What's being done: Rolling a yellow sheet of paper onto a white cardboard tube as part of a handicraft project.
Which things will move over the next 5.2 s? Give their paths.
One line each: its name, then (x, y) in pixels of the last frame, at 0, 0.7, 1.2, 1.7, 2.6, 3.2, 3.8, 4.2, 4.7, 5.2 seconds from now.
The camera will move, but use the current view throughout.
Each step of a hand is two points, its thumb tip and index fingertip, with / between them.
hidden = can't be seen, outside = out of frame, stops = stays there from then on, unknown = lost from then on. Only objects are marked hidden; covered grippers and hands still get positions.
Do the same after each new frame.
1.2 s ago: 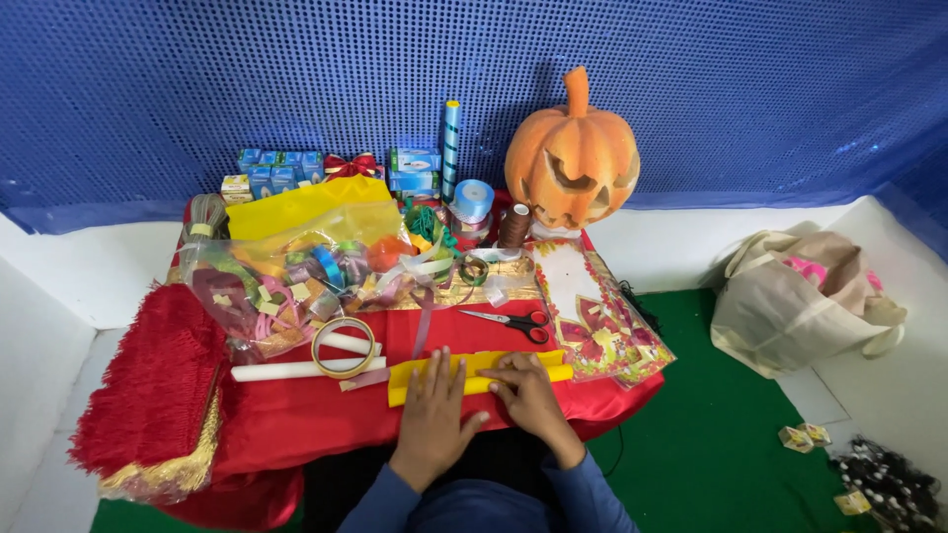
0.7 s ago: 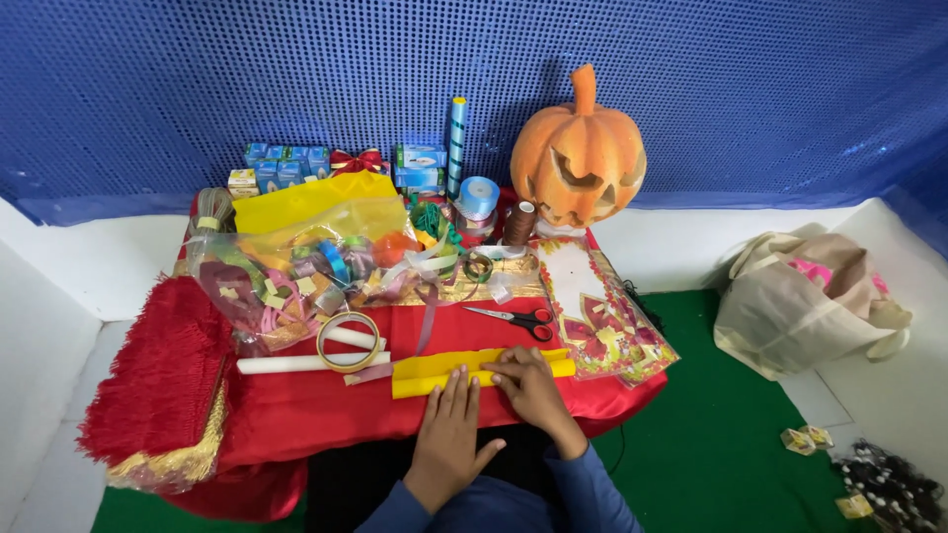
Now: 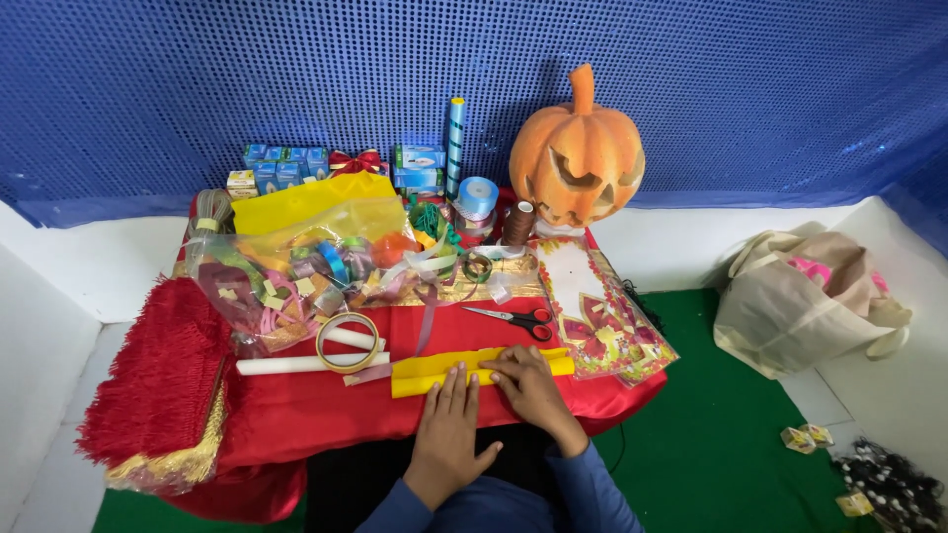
left hand: (501, 442)/(476, 377) (511, 458)/(479, 374) (513, 453)/(485, 371) (508, 443)/(477, 366) (506, 440)/(477, 361) (506, 421)/(473, 351) stops
right hand: (491, 375)/(479, 364) (491, 373)/(481, 363) (488, 370)/(480, 361) (490, 367)/(492, 366) (489, 355)/(485, 347) (486, 343)/(483, 336) (481, 349)/(478, 340) (479, 348)/(477, 347) (485, 349)/(480, 351) (481, 370)/(483, 357)

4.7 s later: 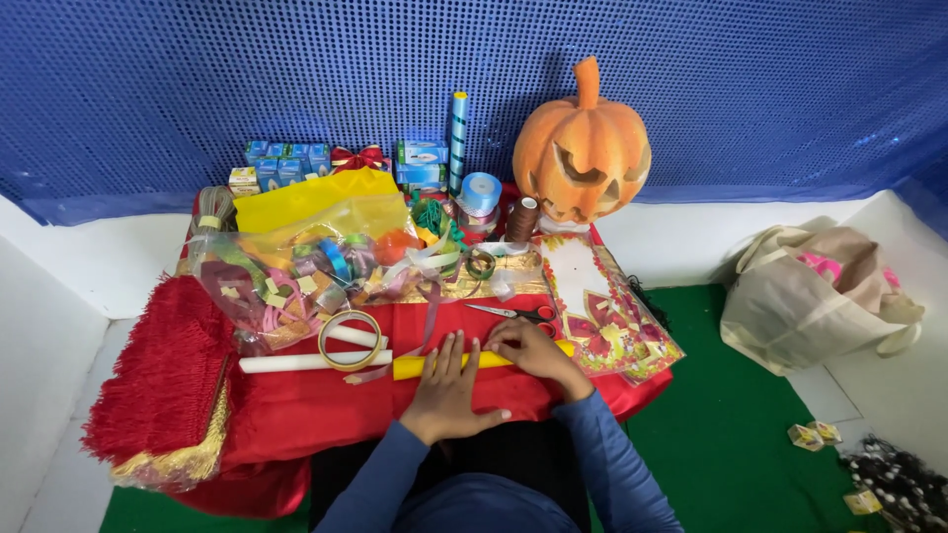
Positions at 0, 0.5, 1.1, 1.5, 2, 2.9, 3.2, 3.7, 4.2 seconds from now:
left hand: (511, 411)/(476, 342) (511, 414)/(477, 343) (508, 430)/(482, 353) (509, 437)/(485, 356) (507, 437)/(483, 365) (510, 433)/(475, 365) stops
right hand: (491, 346)/(486, 349) (487, 367)/(488, 354) (490, 369)/(496, 368) (490, 373)/(503, 358) (489, 371)/(497, 369) (490, 372)/(482, 351) (490, 371)/(482, 361) (493, 373)/(493, 376) (489, 373)/(494, 368)

